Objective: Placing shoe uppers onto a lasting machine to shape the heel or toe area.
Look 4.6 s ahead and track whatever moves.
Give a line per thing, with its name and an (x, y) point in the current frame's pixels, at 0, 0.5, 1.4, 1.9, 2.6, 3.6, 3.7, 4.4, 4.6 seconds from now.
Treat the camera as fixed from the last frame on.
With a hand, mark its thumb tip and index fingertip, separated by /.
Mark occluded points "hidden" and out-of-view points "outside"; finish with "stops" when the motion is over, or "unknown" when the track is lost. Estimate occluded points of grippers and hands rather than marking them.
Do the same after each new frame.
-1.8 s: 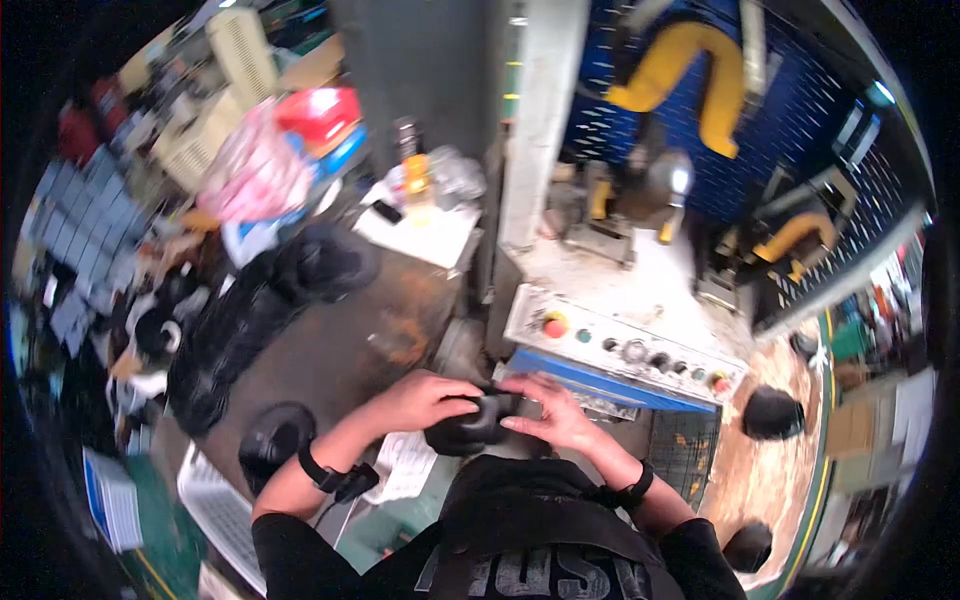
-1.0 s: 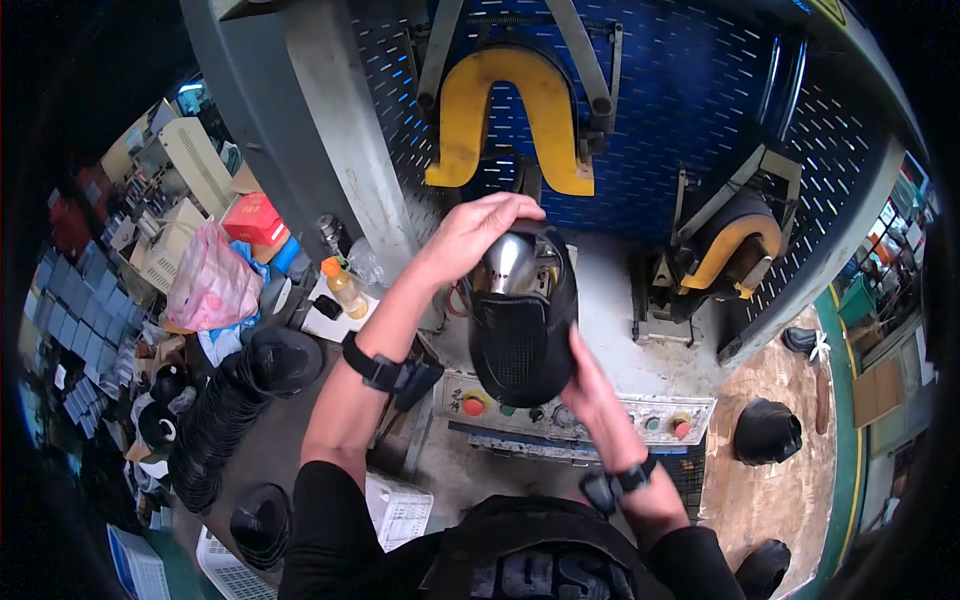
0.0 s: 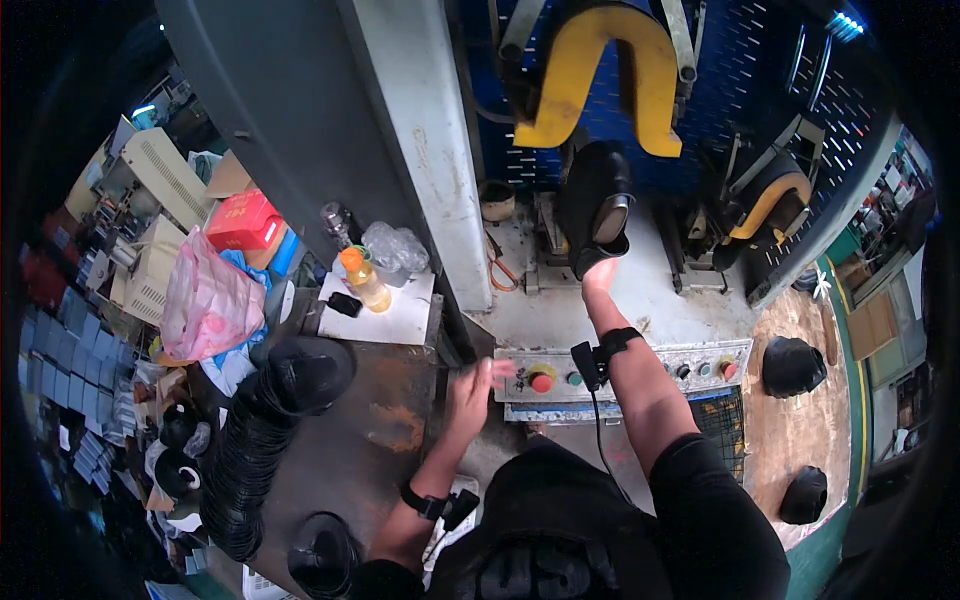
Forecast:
black leather shoe upper: (594, 207) (601, 197) (594, 226) stops
black leather shoe upper: (771, 222) (771, 222) (728, 204) (752, 425) (814, 489) (798, 372) stops
black leather shoe upper: (322, 550) (322, 550) (322, 550) (322, 550) (322, 550) (322, 550) (322, 550) (404, 530) (556, 510)
left hand: (484, 361)/(507, 364) (513, 388)/(535, 391) (757, 247)/(758, 240) (767, 431)/(775, 426) (781, 526)/(796, 523) (452, 548)/(451, 534) (419, 557)/(417, 544) (423, 524)/(422, 513) (549, 487)/(554, 468)
right hand: (594, 237)/(596, 233) (596, 227)/(595, 236) (737, 404)/(730, 405) (809, 387)/(779, 387) (817, 518)/(825, 505) (758, 455)/(759, 443) (742, 451)/(740, 440) (544, 510)/(532, 486) (585, 492)/(578, 474)

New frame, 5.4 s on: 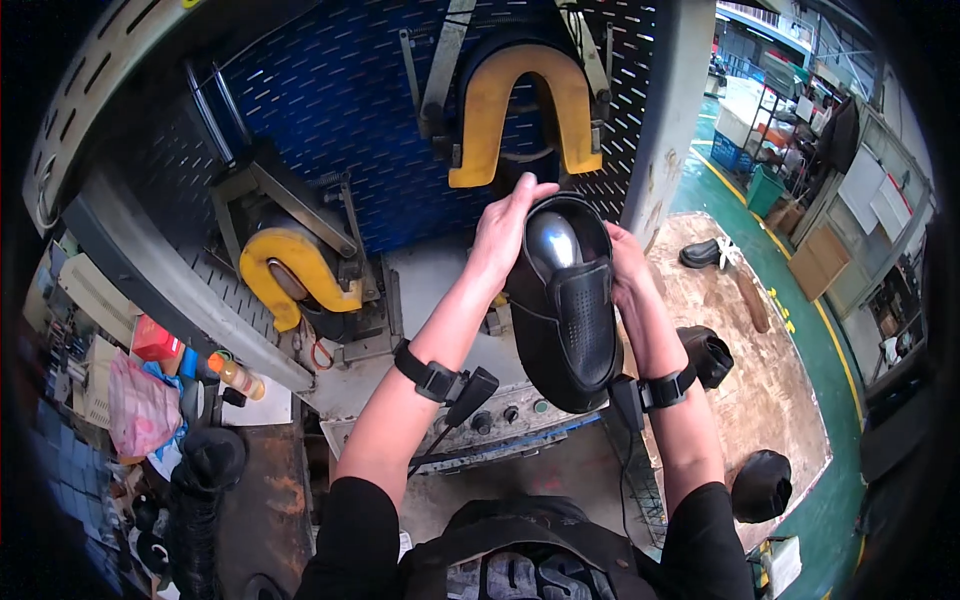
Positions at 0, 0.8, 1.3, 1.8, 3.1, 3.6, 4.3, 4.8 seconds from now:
black leather shoe upper: (318, 310) (318, 310) (318, 310) (312, 301) (717, 441) (782, 477) hidden hidden
black leather shoe upper: (567, 307) (569, 299) (599, 263) (577, 222) (535, 239) stops
left hand: (522, 179)/(547, 191) (569, 254)/(578, 226) (422, 401)/(428, 391) (327, 321)/(319, 309) (653, 525)/(670, 513) (771, 504)/(786, 494) outside/(312, 599) outside
right hand: (587, 222)/(580, 223) (578, 327)/(569, 329) (584, 294)/(594, 285) (562, 261)/(556, 265) (726, 483)/(715, 460) (780, 507)/(798, 499) (713, 431)/(722, 412) (437, 530)/(423, 524)

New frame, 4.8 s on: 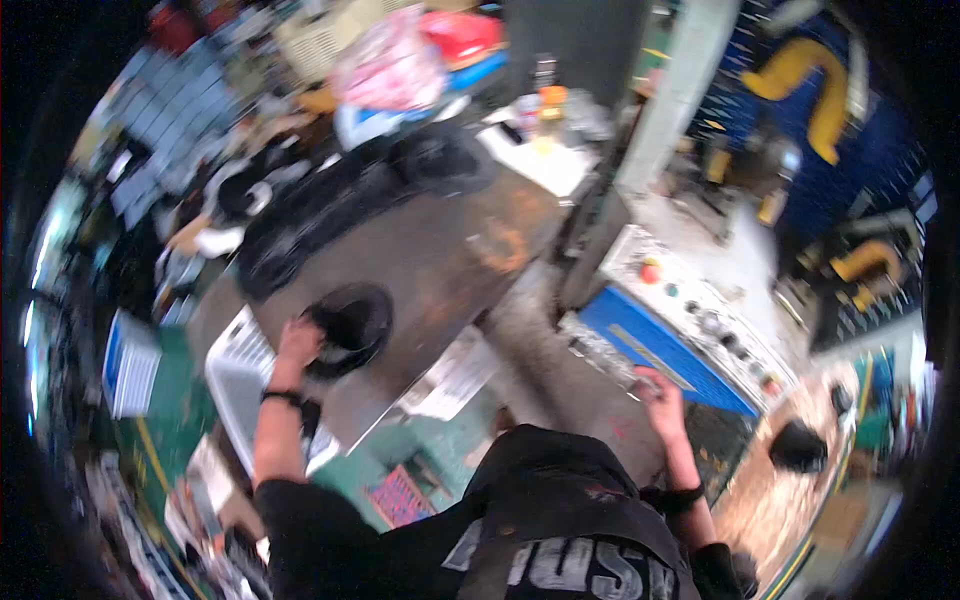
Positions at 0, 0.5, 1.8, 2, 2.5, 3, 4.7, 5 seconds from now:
black leather shoe upper: (857, 282) (857, 282) (857, 282) (857, 282) (857, 282) (857, 282) (857, 288) (860, 308)
black leather shoe upper: (348, 325) (669, 274) (757, 193) (762, 181) (751, 186) (721, 164) (746, 173) (746, 173)
left hand: (321, 340)/(322, 337) (718, 236)/(713, 236) (796, 192)/(800, 184) (778, 201)/(787, 186) (675, 273)/(679, 275) (671, 301)/(672, 308) (830, 327)/(839, 320) (835, 340)/(841, 338)
right hand: (645, 390)/(639, 375) (696, 304)/(702, 292) (728, 233)/(716, 224) (721, 235)/(713, 234) (733, 202)/(728, 207) (718, 192)/(717, 194) (793, 429)/(790, 420) (820, 428)/(817, 419)

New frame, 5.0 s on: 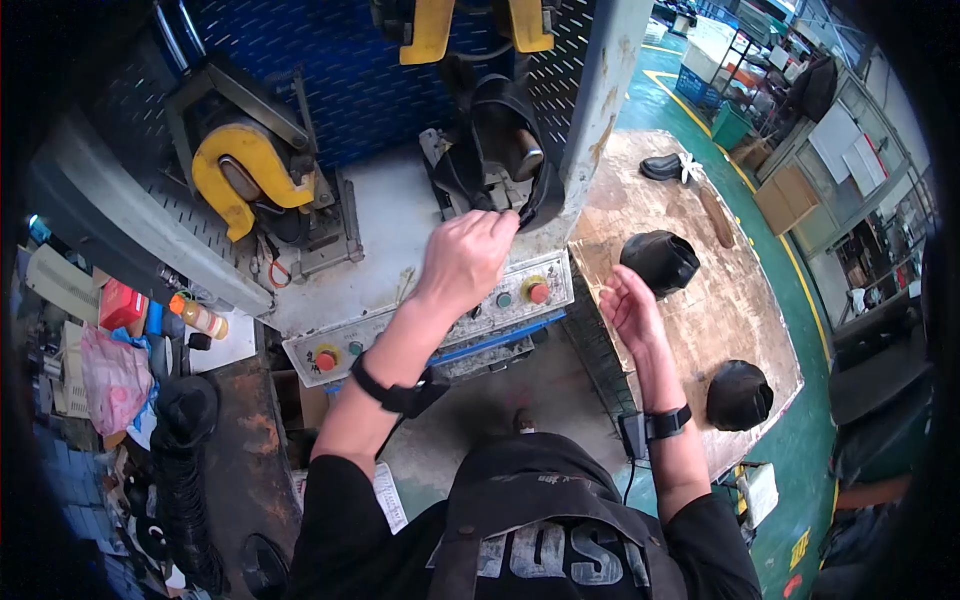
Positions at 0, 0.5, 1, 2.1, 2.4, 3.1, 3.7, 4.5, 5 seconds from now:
black leather shoe upper: (502, 150) (581, 341) (698, 300) (661, 264) stops
black leather shoe upper: (266, 564) (266, 564) (266, 564) (266, 564) (266, 564) (243, 533) (419, 440) (510, 193) (514, 196)
left hand: (501, 226)/(506, 214) (550, 393)/(567, 377) (674, 420)/(692, 394) (579, 366)/(583, 357) (339, 533)/(332, 522) (247, 547)/(245, 543) (414, 424)/(421, 389) (464, 54)/(476, 64) (518, 97)/(522, 95)
right hand: (627, 273)/(615, 267) (630, 294)/(590, 296) (710, 355)/(700, 324) (646, 354)/(635, 348) (532, 384)/(520, 382) (346, 469)/(341, 462) (445, 427)/(433, 421) (536, 116)/(534, 125) (550, 229)/(521, 225)

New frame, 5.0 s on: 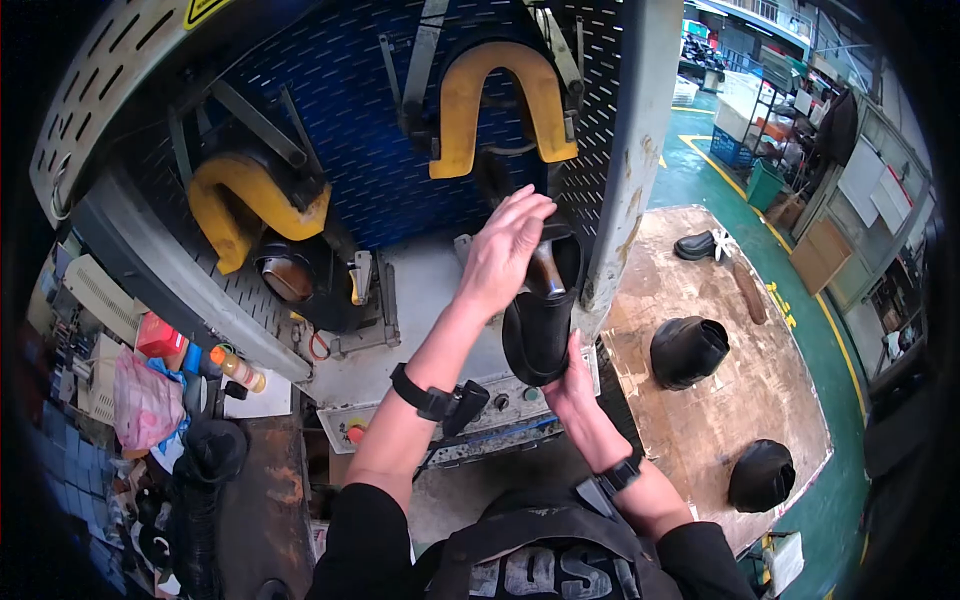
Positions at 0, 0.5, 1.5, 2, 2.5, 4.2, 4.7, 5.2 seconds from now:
black leather shoe upper: (305, 280) (305, 280) (368, 420) (550, 437) (787, 481) (761, 478) stops
black leather shoe upper: (540, 307) (564, 257) (520, 237) stops
black leather shoe upper: (273, 591) (273, 591) (273, 591) (273, 591) hidden (355, 586) (259, 376) (292, 351)
left hand: (542, 221)/(549, 211) (484, 349)/(498, 330) (380, 482)/(384, 461) (517, 526)/(531, 503) (741, 522)/(759, 520) (352, 580)/(356, 561) (226, 282)/(251, 257) (272, 284)/(286, 266)
right hand: (577, 331)/(551, 326) (566, 284)/(564, 281) (500, 326)/(475, 354) (589, 439)/(568, 434) (810, 504)/(811, 490) (370, 578)/(366, 564) (300, 275)/(301, 273) (392, 359)/(371, 365)

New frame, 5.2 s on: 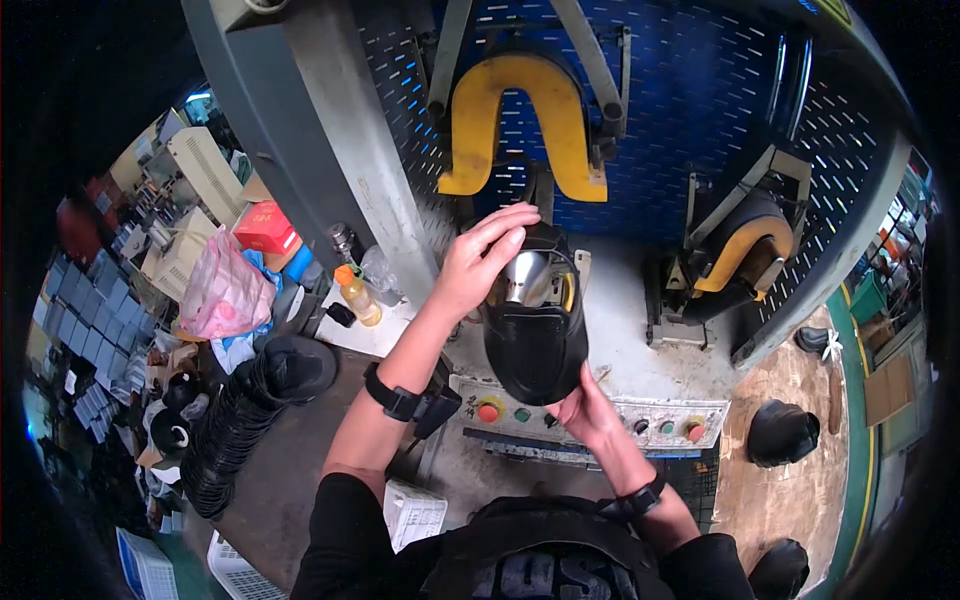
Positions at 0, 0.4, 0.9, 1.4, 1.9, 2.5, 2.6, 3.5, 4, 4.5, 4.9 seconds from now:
black leather shoe upper: (741, 279) (741, 279) (741, 279) (741, 279) (741, 279) (741, 279) (730, 276) (728, 477) (819, 444) (787, 423) (772, 427)
black leather shoe upper: (535, 322) (532, 296) (572, 278) (577, 236) (552, 254) (497, 263) stops
left hand: (519, 235)/(535, 222) (529, 269)/(544, 247) (467, 371)/(473, 355) (442, 419)/(452, 414) (478, 420)/(489, 416) (729, 316)/(735, 286) (727, 305)/(726, 290) (687, 525)/(707, 515) (770, 489)/(793, 484) (810, 436)/(815, 430) (628, 509)/(632, 505)
right hand: (585, 355)/(554, 352) (559, 330)/(545, 325) (570, 309)/(596, 297) (580, 288)/(580, 293) (559, 275)/(559, 285) (677, 441)/(668, 441) (691, 448)/(683, 448) (740, 494)/(741, 461) (822, 471)/(828, 453) (804, 436)/(804, 427) (790, 440)/(793, 432)

